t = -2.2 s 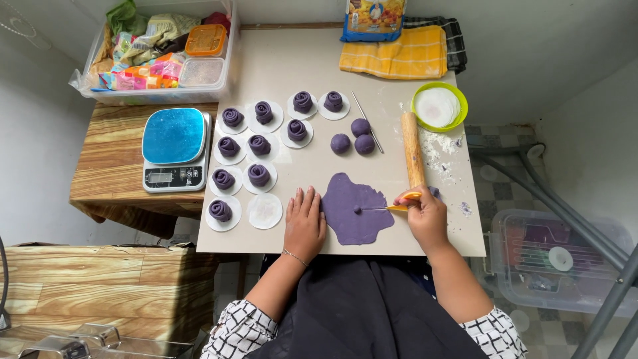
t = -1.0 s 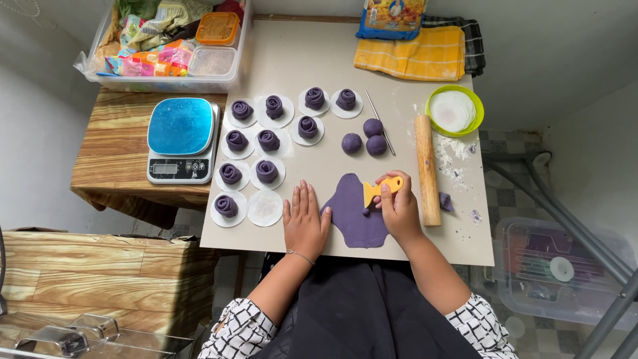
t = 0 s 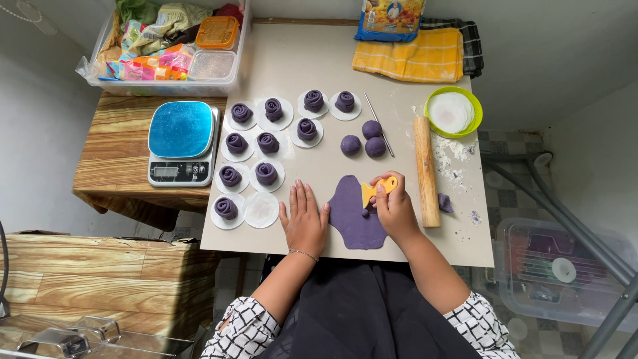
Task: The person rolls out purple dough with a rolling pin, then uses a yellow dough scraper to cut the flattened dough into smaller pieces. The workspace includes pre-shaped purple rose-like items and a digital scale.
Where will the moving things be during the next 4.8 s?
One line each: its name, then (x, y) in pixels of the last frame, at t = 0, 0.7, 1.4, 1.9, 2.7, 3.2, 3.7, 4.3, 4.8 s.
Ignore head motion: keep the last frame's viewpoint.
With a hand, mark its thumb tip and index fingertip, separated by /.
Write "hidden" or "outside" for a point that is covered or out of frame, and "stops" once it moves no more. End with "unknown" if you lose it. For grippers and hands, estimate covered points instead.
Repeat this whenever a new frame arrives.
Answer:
yellow dough scraper: (377, 189) (372, 184) (383, 169) (358, 206) (352, 210) (339, 209) (317, 208) (388, 227) (383, 229)
left hand: (327, 205)/(308, 186) (327, 207)/(306, 188) (322, 211)/(305, 190) (333, 219)/(305, 192) (343, 228)/(307, 192) (344, 230)/(306, 192) (326, 229)/(294, 188) (324, 211)/(305, 190) (325, 210)/(306, 190)
right hand: (382, 188)/(383, 180) (377, 181)/(378, 172) (391, 170)/(388, 164) (362, 198)/(365, 206) (353, 202)/(358, 211) (345, 207)/(343, 211) (320, 211)/(319, 213) (400, 218)/(391, 215) (393, 219)/(386, 218)

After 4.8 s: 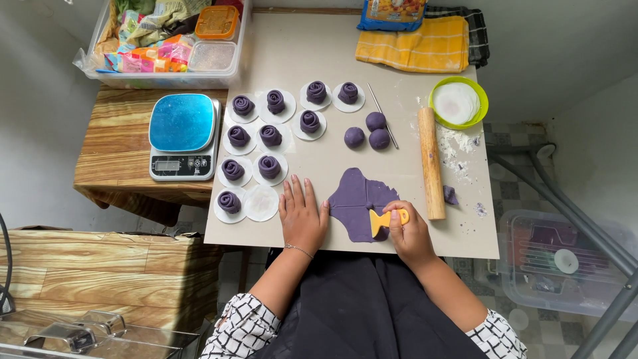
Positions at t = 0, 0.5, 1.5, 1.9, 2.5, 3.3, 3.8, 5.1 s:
yellow dough scraper: (386, 220) (384, 217) (406, 245) (426, 176) (413, 178) (406, 164) stops
left hand: (327, 202)/(307, 182) (327, 202)/(307, 181) (325, 203)/(307, 182) (331, 203)/(308, 181) (330, 203)/(308, 182) (330, 204)/(308, 182) (329, 204)/(308, 182) (362, 184)/(374, 180)
right hand: (396, 210)/(389, 209) (391, 208)/(387, 208) (425, 233)/(413, 235) (431, 188)/(436, 184) (410, 201)/(418, 193) (405, 195)/(403, 182) (383, 197)/(391, 187) (383, 192)/(381, 183)

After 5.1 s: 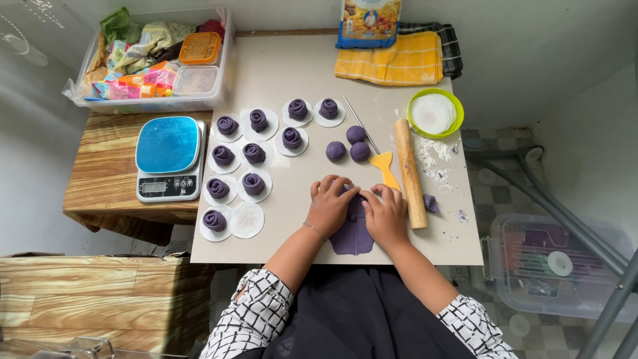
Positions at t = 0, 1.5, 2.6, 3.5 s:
yellow dough scraper: (385, 170) (384, 168) (398, 197) (376, 194)
right hand: (364, 203)/(362, 194) (383, 194)/(386, 181) (417, 190)/(405, 189) (379, 199)/(377, 190)

